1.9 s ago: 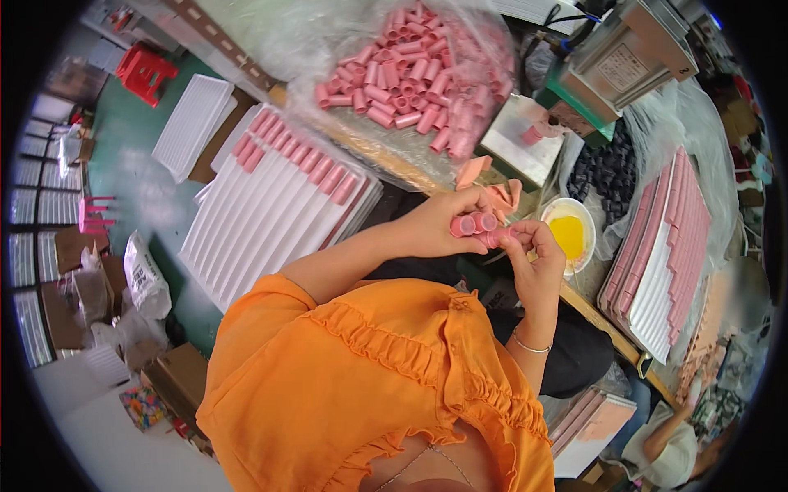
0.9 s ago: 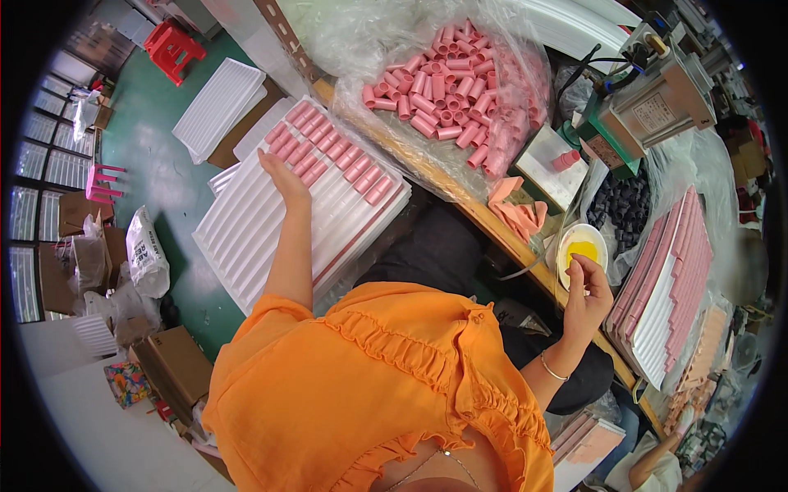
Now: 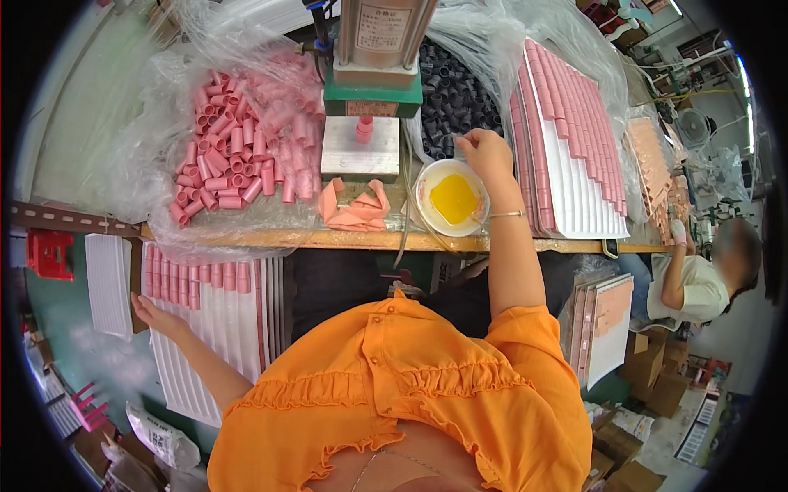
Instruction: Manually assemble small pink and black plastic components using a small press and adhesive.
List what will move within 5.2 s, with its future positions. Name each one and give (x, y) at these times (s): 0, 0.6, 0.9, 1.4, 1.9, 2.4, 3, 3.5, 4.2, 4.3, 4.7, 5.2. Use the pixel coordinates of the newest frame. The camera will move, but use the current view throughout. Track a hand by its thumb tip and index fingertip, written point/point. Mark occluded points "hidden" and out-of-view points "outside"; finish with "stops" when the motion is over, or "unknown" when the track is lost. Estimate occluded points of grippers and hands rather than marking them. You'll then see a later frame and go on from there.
pink hollow sleeve: hidden hidden (213, 192) (401, 207) (449, 211) (423, 194) (385, 217) (364, 129) (405, 222) (387, 218) hidden hidden
black plastic insert: hidden (487, 127) (473, 200) (459, 207) (454, 207) (439, 193) hidden hidden hidden hidden hidden hidden
pink tube base: hidden hidden hidden hidden (641, 216) (622, 205) (420, 221) (365, 134) (425, 229) (399, 226) hidden hidden
left hand: (138, 301)/(134, 292) (246, 192)/(236, 173) (225, 193)/(213, 179) (402, 224)/(400, 199) (443, 217)/(445, 201) (428, 204)/(431, 178) (390, 224)/(389, 203) (324, 134)/(310, 112) (400, 231)/(392, 203) (381, 226)/(373, 198) (245, 207)/(233, 193) (245, 204)/(245, 187)
right hand: (457, 143)/(464, 145) (482, 137)/(489, 122) (478, 205)/(485, 201) (468, 216)/(470, 212) (538, 218)/(558, 207) (612, 201)/(620, 207) (411, 231)/(411, 206) (364, 141)/(371, 126) (414, 226)/(425, 214) (415, 222)/(428, 207) (457, 155)/(448, 150) (467, 154)/(471, 146)

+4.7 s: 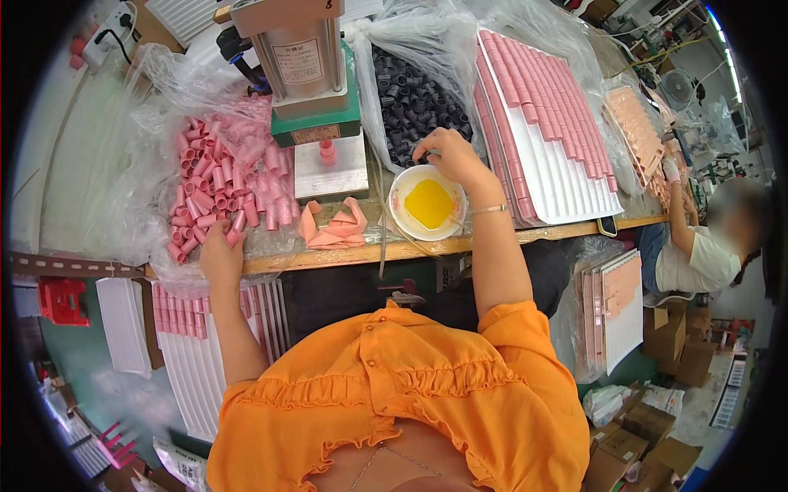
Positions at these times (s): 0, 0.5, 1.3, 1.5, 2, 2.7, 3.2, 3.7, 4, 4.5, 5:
pink hollow sleeve: hidden hidden (370, 237) (364, 223) (392, 221) (391, 220) (329, 229) (302, 165) hidden hidden hidden
pink tube base: hidden hidden (382, 239) (376, 226) (429, 239) (414, 218) (331, 232) (299, 165) hidden hidden hidden
pink hollow sleeve: (234, 234) (238, 229) (396, 224) (390, 206) (419, 217) (421, 202) (364, 216) (331, 150) (329, 152) hidden hidden
black plastic insert: hidden (441, 144) (417, 218) (449, 209) (426, 212) (442, 211) hidden hidden hidden hidden hidden
pink tube base: hidden hidden hidden hidden (625, 188) (587, 202) (386, 229) (329, 159) (328, 159) hidden hidden
left hand: (237, 236)/(224, 224) (236, 233)/(233, 218) (395, 236)/(400, 213) (396, 224)/(394, 205) (410, 210)/(419, 203) (427, 210)/(417, 197) (358, 221)/(350, 196) (306, 156)/(299, 137) (314, 125)/(314, 114) (290, 135)/(289, 122) (297, 125)/(304, 120)
right hand: (432, 159)/(422, 155) (440, 156)/(443, 148) (427, 227)/(435, 220) (452, 221)/(458, 214) (481, 218)/(495, 208) (572, 203)/(579, 195) (384, 237)/(383, 210) (335, 164)/(340, 145) (329, 168)/(337, 153) (372, 202)/(383, 184) (387, 243)/(393, 239)

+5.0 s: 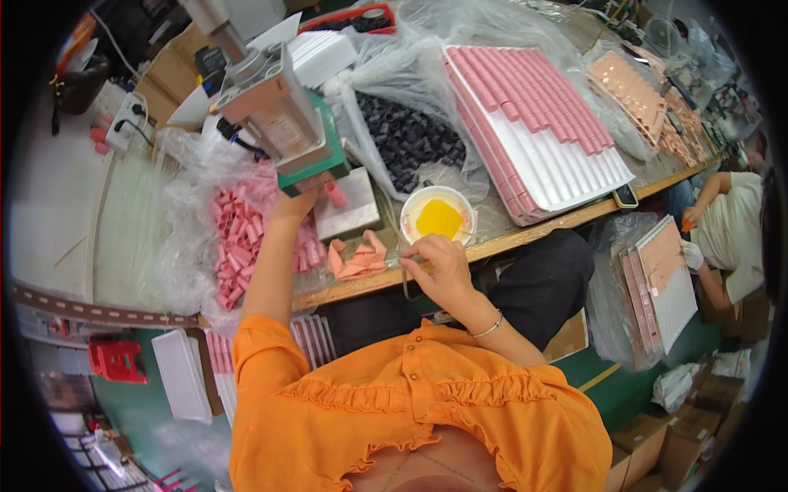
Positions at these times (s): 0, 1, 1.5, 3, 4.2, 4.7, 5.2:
pair of pink tubes: hidden hidden hidden (374, 284) hidden (293, 266) (381, 251)
pink hollow sleeve: hidden hidden hidden hidden (293, 264) (318, 256) (407, 231)
black plastic insert: hidden hidden hidden hidden (422, 163) (440, 227) (430, 232)
left hand: (315, 177)/(319, 171) (300, 169)/(301, 165) (317, 161)/(315, 159) (391, 298)/(378, 278) (298, 264)/(283, 256) (317, 261)/(305, 256) (392, 230)/(400, 220)
right hand: (405, 263)/(410, 259) (425, 259)/(431, 259) (422, 266)/(428, 266) (396, 283)/(386, 264) (417, 167)/(420, 164) (446, 230)/(445, 226) (441, 240)/(445, 235)

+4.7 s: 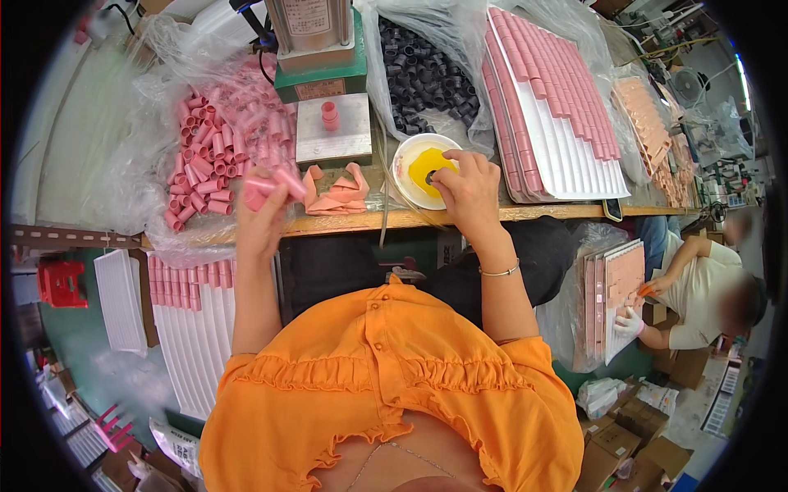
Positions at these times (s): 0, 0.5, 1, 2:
pair of pink tubes: (259, 191) (364, 190) (365, 186) (324, 183)
pink hollow sleeve: (289, 182) (398, 175) (390, 164) (357, 175)
black plastic insert: (433, 178) (433, 182) (403, 170) hidden
left hand: (287, 188)/(275, 181) (383, 169)/(392, 160) (377, 166)/(383, 156) (357, 182)/(335, 166)
right hand: (438, 184)/(439, 179) (442, 194)/(450, 190) (552, 141)/(570, 140) (376, 194)/(377, 166)

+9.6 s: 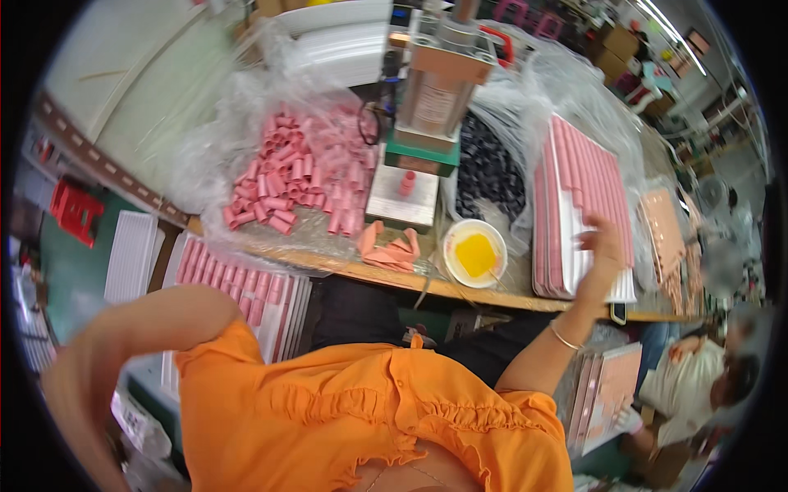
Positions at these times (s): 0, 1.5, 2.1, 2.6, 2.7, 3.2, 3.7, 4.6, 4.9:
pink hollow sleeve: hidden (402, 249) (460, 256) (459, 255) (450, 254) (437, 254) (421, 231) (429, 265) (429, 263)
black plastic insert: hidden (476, 262) (482, 261) (470, 256) (462, 256) (457, 261) hidden hidden hidden
pink tube base: hidden hidden hidden (624, 274) (613, 260) (477, 267) (424, 239) (435, 264) (437, 262)
left hand: (87, 311)/(73, 306) (391, 244)/(404, 237) (458, 259)/(460, 247) (455, 250)/(460, 243) (448, 249)/(452, 242) (437, 257)/(437, 245) (405, 244)/(405, 218) (424, 278)/(433, 237) (427, 278)/(420, 248)
right hand: (603, 229)/(592, 218) (477, 270)/(480, 266) (487, 273)/(494, 269) (619, 263)/(624, 267) (601, 252)/(609, 257) (475, 276)/(491, 252) (424, 248)/(424, 230) (430, 271)/(430, 254) (432, 266)/(435, 256)

